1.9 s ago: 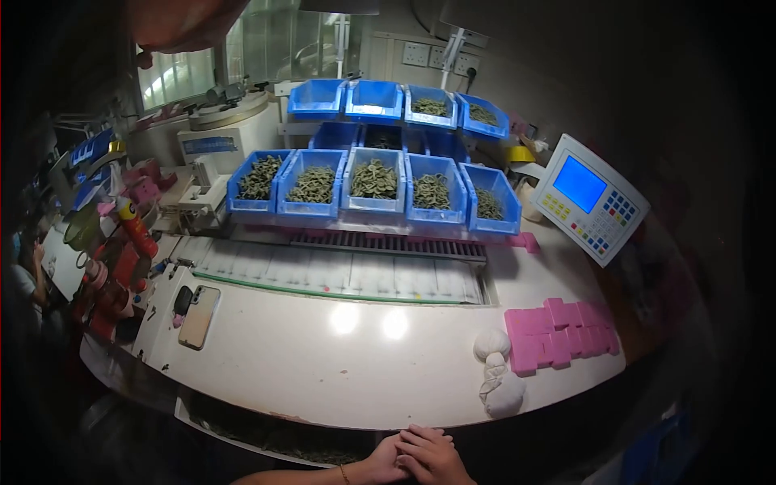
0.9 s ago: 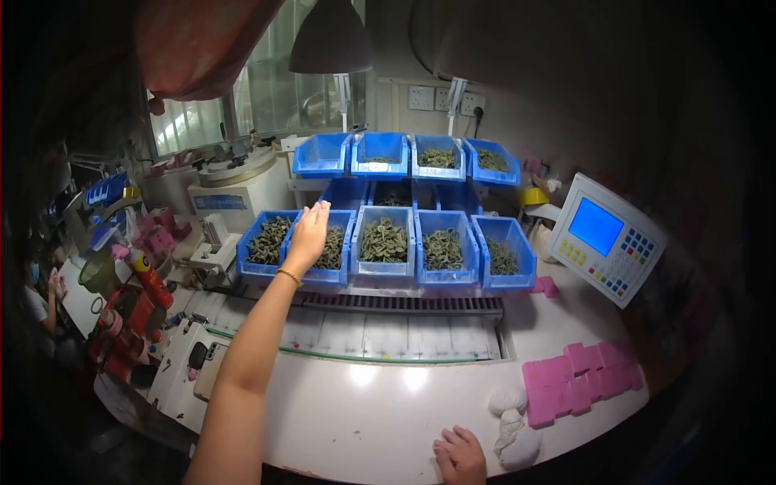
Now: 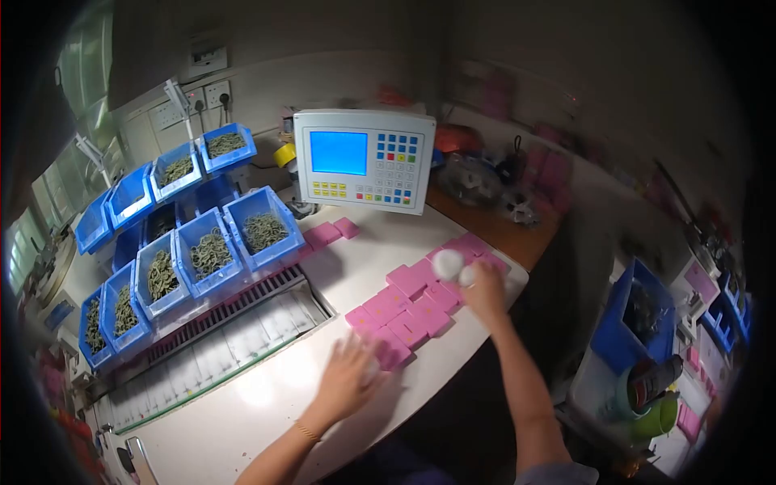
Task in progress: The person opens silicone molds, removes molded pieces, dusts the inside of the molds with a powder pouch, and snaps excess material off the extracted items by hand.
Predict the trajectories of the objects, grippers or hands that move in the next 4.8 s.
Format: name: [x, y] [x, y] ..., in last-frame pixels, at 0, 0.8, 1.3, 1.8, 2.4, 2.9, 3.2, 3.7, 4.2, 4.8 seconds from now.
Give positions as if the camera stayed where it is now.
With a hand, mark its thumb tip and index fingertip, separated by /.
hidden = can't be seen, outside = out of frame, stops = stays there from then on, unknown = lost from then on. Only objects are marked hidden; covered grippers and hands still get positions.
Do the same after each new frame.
white cloth powder pouch: [456, 268] [447, 342] [257, 383] [296, 386] [349, 386] stops
pink silicone mold: hidden hidden hidden hidden [270, 381] [278, 475] [282, 475] [259, 463] [266, 452] [262, 452]
pink silicone mold: hidden [418, 361] hidden hidden [231, 393] stops
pink silicone mold: hidden [398, 372] [237, 399] [226, 401] [214, 402] stops
pink silicone mold: [441, 297] [376, 385] [221, 409] [211, 409] [199, 410] stops
pink silicone mold: [429, 315] [356, 406] [206, 419] [195, 419] [184, 419] stops
pink silicone mold: [409, 330] [333, 415] [193, 428] [181, 427] [169, 426] stops
pink silicone mold: [389, 348] [315, 425] [183, 436] [159, 433] stops
left hand: [386, 377]/[375, 338] [345, 443]/[324, 407] [205, 452]/[167, 418] [208, 448]/[169, 421] [215, 433]/[180, 412] [298, 479]/[261, 458] [300, 478]/[260, 464] [259, 480]/[238, 467] [267, 457]/[250, 437] [278, 457]/[264, 444]
right hand: [459, 284]/[470, 271] [445, 365]/[454, 335] [258, 410]/[272, 389] [324, 375]/[334, 355] [279, 403]/[255, 361] [284, 484]/[276, 461] [283, 463]/[276, 458] [273, 438]/[271, 429] [282, 459]/[270, 445] [282, 453]/[273, 444]

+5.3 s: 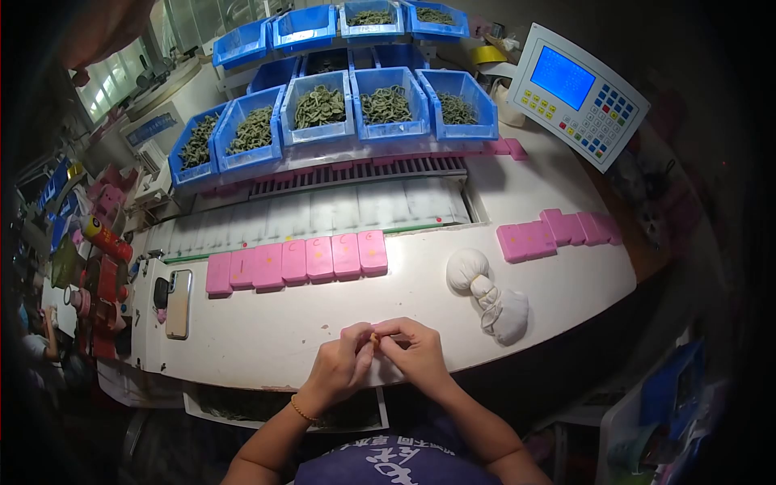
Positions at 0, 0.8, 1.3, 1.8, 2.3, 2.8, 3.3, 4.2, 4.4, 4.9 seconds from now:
white cloth powder pouch: [487, 296] [487, 296] [487, 296] [487, 296] [487, 296] [487, 296] [467, 284] [392, 368] [374, 375] [472, 298]
pink silicone mold: [370, 341] [366, 333] [370, 332] [362, 342] [355, 341] [337, 356] [329, 360] [337, 367] [339, 368] [361, 349]
green wax ring with stem: hidden hidden [371, 342] [350, 339] [363, 321] [367, 289] stops
left hand: [371, 347]/[365, 326] [371, 347]/[368, 329] [362, 347]/[356, 326] [336, 344]/[329, 323] [335, 346]/[325, 324] [296, 340]/[332, 331] [277, 330]/[324, 334] [286, 344]/[326, 348] [288, 348]/[325, 345] [310, 339]/[349, 343]
right hand: [379, 340]/[375, 332] [374, 338]/[372, 332] [374, 341]/[370, 333] [368, 357]/[360, 346] [371, 337]/[373, 324] [349, 382]/[349, 364] [479, 305]/[465, 275] [376, 409]/[350, 393] [375, 416]/[342, 400] [388, 383]/[391, 338]

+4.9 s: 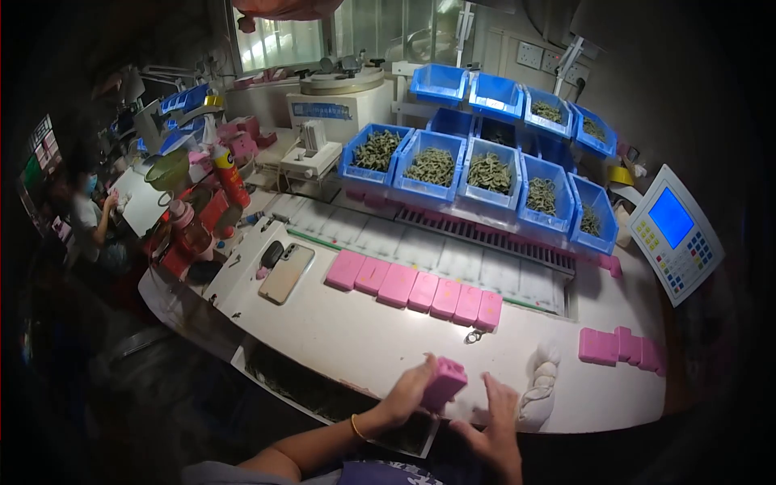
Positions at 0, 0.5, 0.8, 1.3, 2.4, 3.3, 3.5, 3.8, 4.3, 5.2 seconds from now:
pink silicone mold: [444, 383] [446, 394] [376, 338] [359, 225] [296, 207] [296, 207] [296, 207] [296, 207] hidden hidden
pink silicone mold: [489, 310] [489, 310] [489, 310] [489, 310] [489, 310] [488, 311] [485, 335] [436, 392] [446, 399] [446, 396]
left hand: [430, 357]/[452, 373] [450, 397]/[444, 385] [393, 350]/[383, 321] [367, 232]/[359, 216] [347, 271]/[341, 254] [396, 383]/[406, 383] [410, 384]/[429, 383] [445, 406]/[451, 381] [450, 413]/[448, 383] [444, 394]/[432, 396]
right hand: [466, 416]/[487, 381] [447, 400]/[457, 385] [466, 389]/[474, 373] [459, 392]/[462, 381] [678, 262]/[701, 273] [478, 328]/[492, 284] [471, 361]/[490, 308] [444, 409]/[450, 375] [459, 391]/[446, 378] [450, 404]/[461, 383]

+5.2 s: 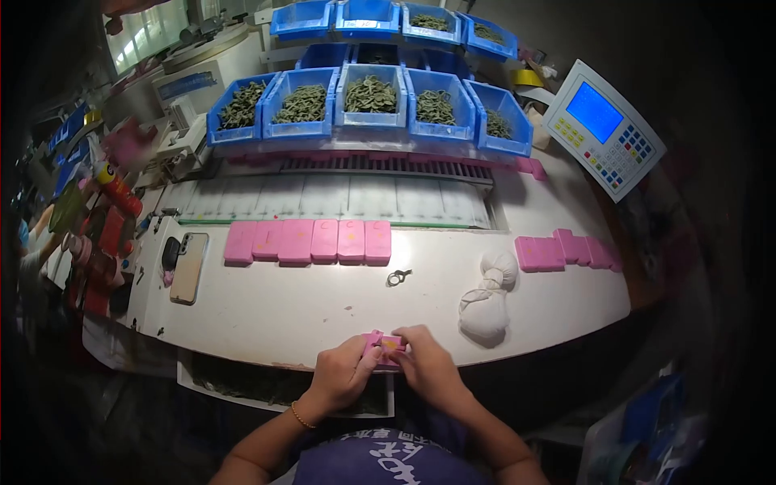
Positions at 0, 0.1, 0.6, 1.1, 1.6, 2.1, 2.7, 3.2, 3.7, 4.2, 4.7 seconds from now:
white cloth powder pouch: [487, 298] [487, 298] [487, 298] [487, 298] [487, 298] [483, 295] [386, 339] [392, 355] [450, 351] [484, 315] [478, 316]
pink silicone mold: [383, 350] [382, 348] [388, 347] [377, 349] [349, 353] [355, 345] [365, 347] [374, 336] [376, 342] [380, 338] [404, 350]
green wax ring with stem: hidden hidden [387, 347] [382, 280] stops
left hand: [379, 351]/[368, 355] [385, 352]/[373, 355] [382, 345]/[370, 354] [372, 346]/[360, 351] [303, 312]/[354, 327] [326, 296]/[367, 316] [347, 301]/[381, 318] [358, 307]/[374, 325] [357, 295]/[392, 316] [365, 292]/[395, 317] [376, 325]/[393, 341]
right hand: [392, 357]/[395, 331] [392, 359]/[392, 337] [401, 350]/[401, 342] [396, 325]/[406, 305] [362, 393]/[362, 382] [482, 287]/[491, 258] [406, 380]/[379, 360] [418, 391]/[398, 362] [425, 389]/[409, 372] [480, 350]/[483, 310] [397, 358]/[399, 323]

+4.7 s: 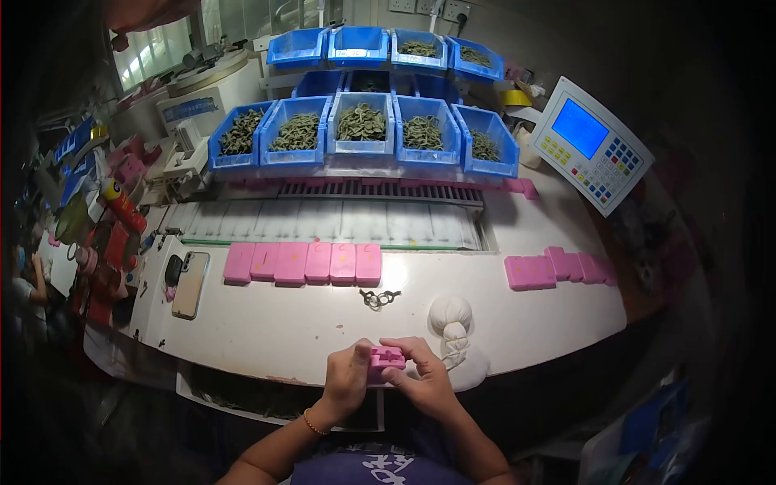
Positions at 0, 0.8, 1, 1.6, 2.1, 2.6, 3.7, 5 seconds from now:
pink silicone mold: [384, 364] [311, 329] [313, 343] [244, 209] [220, 210] [220, 210] [220, 210] hidden
pink silicone mold: [369, 264] [369, 264] [369, 264] [369, 264] [373, 284] [378, 370] [351, 352] [364, 354]
green wax ring with stem: hidden hidden hidden hidden hidden hidden [346, 351] [376, 318]
left hand: [360, 341]/[380, 357] [325, 345]/[316, 319] [321, 356]/[313, 322] [249, 226]/[234, 207] [321, 325]/[331, 314] [377, 383]/[370, 349] [332, 345]/[328, 352] [365, 352]/[358, 334]
right hand: [381, 372]/[384, 340] [408, 348]/[411, 329] [408, 347]/[407, 335] [397, 309]/[399, 281] [369, 311]/[372, 254] [366, 378]/[369, 346] [365, 362]/[364, 334] [382, 357]/[385, 343]

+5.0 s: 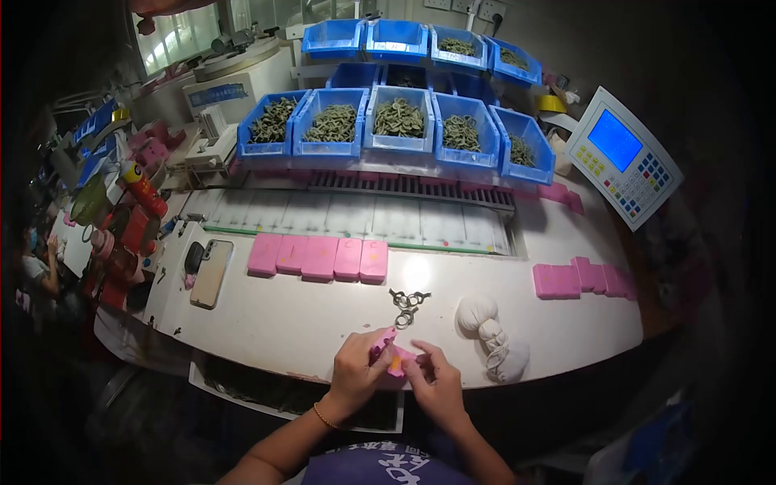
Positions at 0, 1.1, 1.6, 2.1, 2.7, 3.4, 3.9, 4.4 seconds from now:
white cloth powder pouch: [492, 338] [380, 344] [394, 368] [382, 388] [437, 352] hidden hidden hidden
pink silicone mold: [390, 355] [369, 385] [360, 361] [361, 353] [360, 361] [361, 386] [329, 376] [300, 364]
left hand: [392, 354]/[387, 335] [344, 314]/[389, 330] [336, 315]/[375, 331] [336, 314]/[369, 330] [333, 311]/[366, 326] [365, 351]/[386, 354] unknown
right hand: [410, 360]/[414, 346] [401, 378]/[371, 358] [407, 403]/[393, 383] [400, 417]/[378, 398] [445, 380]/[437, 353] [398, 361]/[396, 342] unknown

